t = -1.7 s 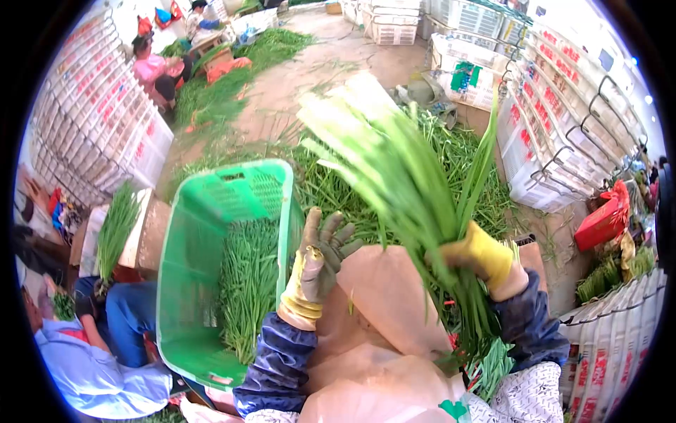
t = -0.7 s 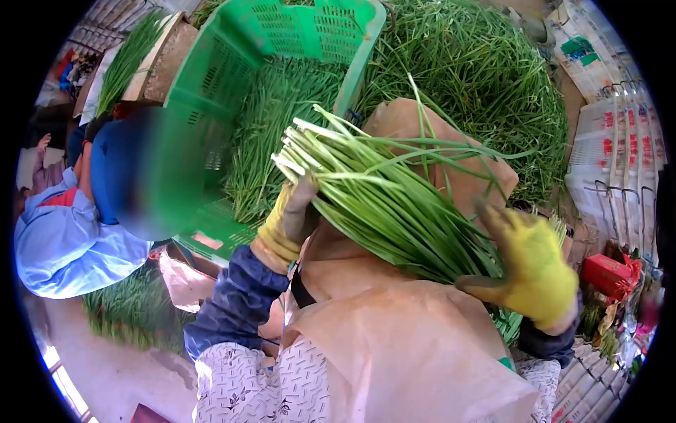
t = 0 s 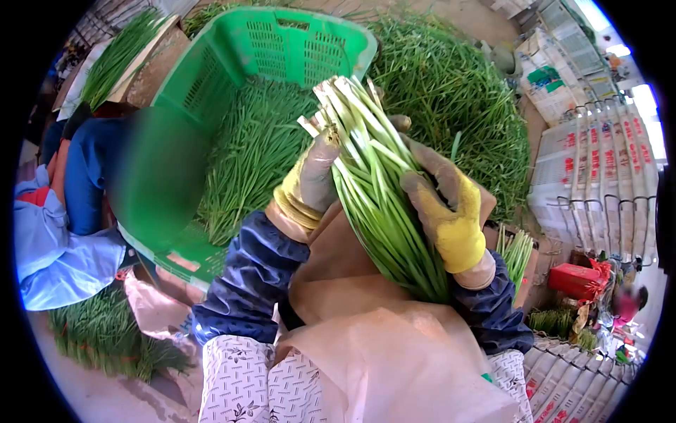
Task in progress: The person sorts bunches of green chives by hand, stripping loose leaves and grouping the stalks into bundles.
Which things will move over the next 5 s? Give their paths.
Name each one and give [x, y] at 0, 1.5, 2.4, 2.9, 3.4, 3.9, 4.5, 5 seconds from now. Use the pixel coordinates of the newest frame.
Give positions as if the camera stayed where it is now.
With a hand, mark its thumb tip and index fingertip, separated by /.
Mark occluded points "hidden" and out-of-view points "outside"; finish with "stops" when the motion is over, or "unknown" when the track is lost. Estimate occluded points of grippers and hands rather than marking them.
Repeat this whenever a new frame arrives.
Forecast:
bunch of green chives: [380, 196] [429, 183] [436, 214] [433, 223] [474, 114] [569, 35] [501, 75] [497, 63]
left hand: [344, 129]/[383, 103] [421, 108]/[445, 102] [416, 147]/[426, 144] [438, 143]/[453, 131] unknown
right hand: [407, 187]/[414, 148] [429, 129]/[423, 99] [398, 116]/[382, 106] [434, 212]/[463, 169] [497, 269]/[494, 253] [515, 229]/[540, 209] [473, 189]/[481, 162] [460, 102]/[473, 111]

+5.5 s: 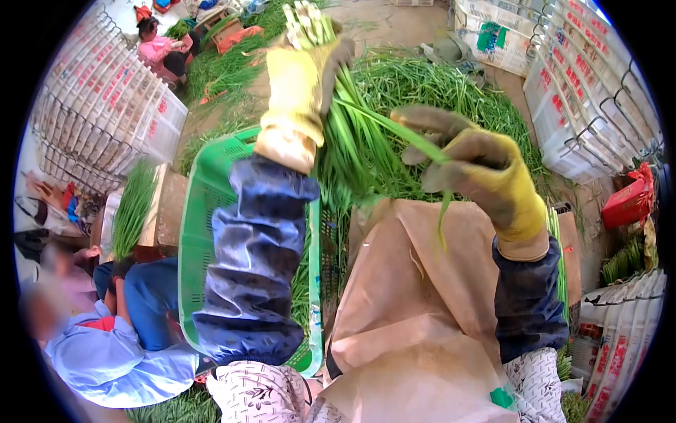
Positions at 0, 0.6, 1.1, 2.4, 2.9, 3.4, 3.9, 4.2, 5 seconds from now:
bunch of green chives: [338, 127] [423, 155] [427, 164] [437, 169] [441, 203] [411, 231] [410, 224] [404, 224] [425, 217]
left hand: [348, 42]/[341, 40] [453, 169]/[435, 85] [457, 149]/[437, 86] [513, 260]/[510, 256] [508, 302]/[505, 300] [484, 314]/[488, 303] [480, 331]/[496, 319] [482, 336]/[510, 319] [506, 316]/[506, 313]
right hand: [443, 169]/[433, 169] [503, 41]/[487, 45] [551, 33]/[545, 16] [534, 152]/[533, 136] [463, 167]/[468, 166] [566, 223]/[545, 219] [591, 237]/[573, 222] [608, 232]/[593, 219] [514, 181]/[510, 156]

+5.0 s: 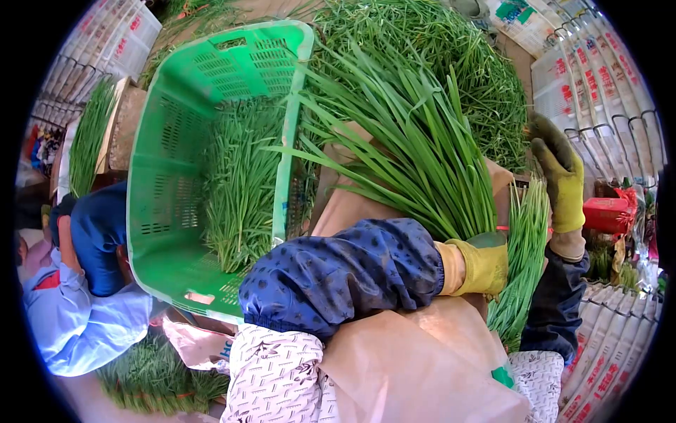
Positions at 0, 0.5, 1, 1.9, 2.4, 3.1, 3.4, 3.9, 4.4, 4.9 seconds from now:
bunch of green chives: [417, 153] [418, 174] [414, 164] [414, 163] [414, 166] [438, 177] [458, 195] [555, 168] [532, 107] [464, 73]
loose chive leaves: hidden hidden hidden hidden hidden [554, 262] [544, 275] [583, 192] [616, 99] [568, 19]
left hand: [490, 281]/[489, 279] [486, 292]/[486, 288] [485, 292]/[486, 287] [474, 289]/[476, 282] [470, 291]/[472, 283] [471, 298]/[497, 290] [483, 303]/[506, 303] [565, 224]/[584, 171] [559, 148]/[549, 60] [499, 122]/[481, 26]
right hand: [536, 142]/[536, 116] [367, 76]/[350, 78] [351, 88]/[347, 86] [461, 81]/[445, 64] [453, 89]/[451, 97] [614, 260]/[603, 265] [596, 273]/[588, 275] [642, 200]/[634, 195] unknown

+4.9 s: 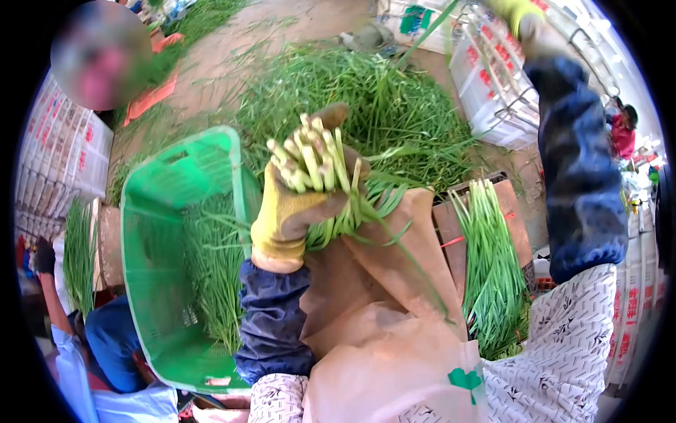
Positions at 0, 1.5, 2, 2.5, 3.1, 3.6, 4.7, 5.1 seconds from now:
bunch of green chives: [322, 174] [362, 196] [346, 214] [283, 108] [483, 212] [534, 252] [489, 238] [489, 238]
left hand: [351, 206]/[334, 111] [414, 228]/[405, 153] [381, 236]/[385, 193] [297, 58]/[317, 34] [545, 211]/[547, 195] [540, 226]/[539, 224] [427, 146]/[425, 140] [351, 196]/[353, 173]
right hand: outside [465, 82]/[460, 64] [407, 201]/[409, 186] [347, 206]/[419, 120] [565, 238]/[590, 198] [531, 276]/[550, 246] [483, 240]/[509, 216] [483, 236]/[507, 218]

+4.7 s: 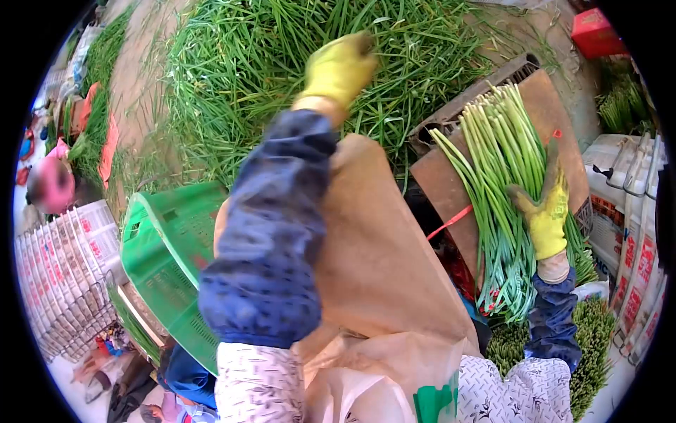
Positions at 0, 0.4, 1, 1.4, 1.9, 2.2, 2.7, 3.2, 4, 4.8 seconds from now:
single chive stalk: hidden [332, 121] [264, 95] [180, 163] [137, 179] [108, 190] [98, 243] [411, 262] [616, 212] hidden
single chive stalk: hidden hidden hidden hidden [320, 28] [124, 138] [69, 255] [482, 401] [626, 227] hidden
left hand: [374, 53]/[369, 41] [318, 146]/[309, 115] [257, 119]/[254, 105] [186, 173]/[195, 158] [127, 163]/[141, 144] [83, 181]/[96, 150] [74, 280]/[32, 175] [63, 154]/[75, 118] [529, 212]/[554, 186] [582, 190]/[598, 165]
right hand: [514, 188]/[554, 148] [512, 188]/[551, 148] [370, 138]/[361, 77] [340, 121]/[325, 101] [313, 47]/[316, 45] [143, 176]/[162, 151] [123, 329]/[152, 300] [468, 421]/[439, 384] [605, 255]/[605, 240] [552, 174]/[550, 156]

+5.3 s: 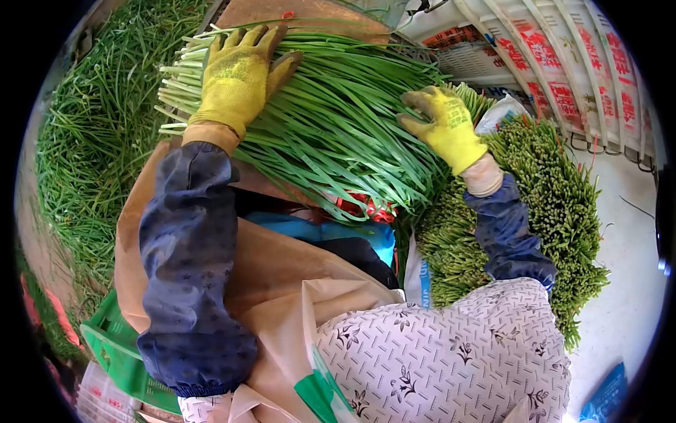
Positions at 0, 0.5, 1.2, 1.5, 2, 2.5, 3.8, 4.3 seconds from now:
bunch of green chives: hidden hidden hidden hidden hidden hidden [217, 355] [224, 344]
left hand: [293, 56]/[280, 22] [299, 72]/[297, 27] [224, 25]/[242, 17] [160, 32]/[194, 19] [106, 62]/[138, 14] [148, 74]/[115, 20] [240, 357]/[235, 361] [248, 344]/[240, 354]
right hand: [407, 116]/[410, 102] [440, 99]/[428, 103] [274, 89]/[295, 13] [271, 112]/[277, 41] unknown

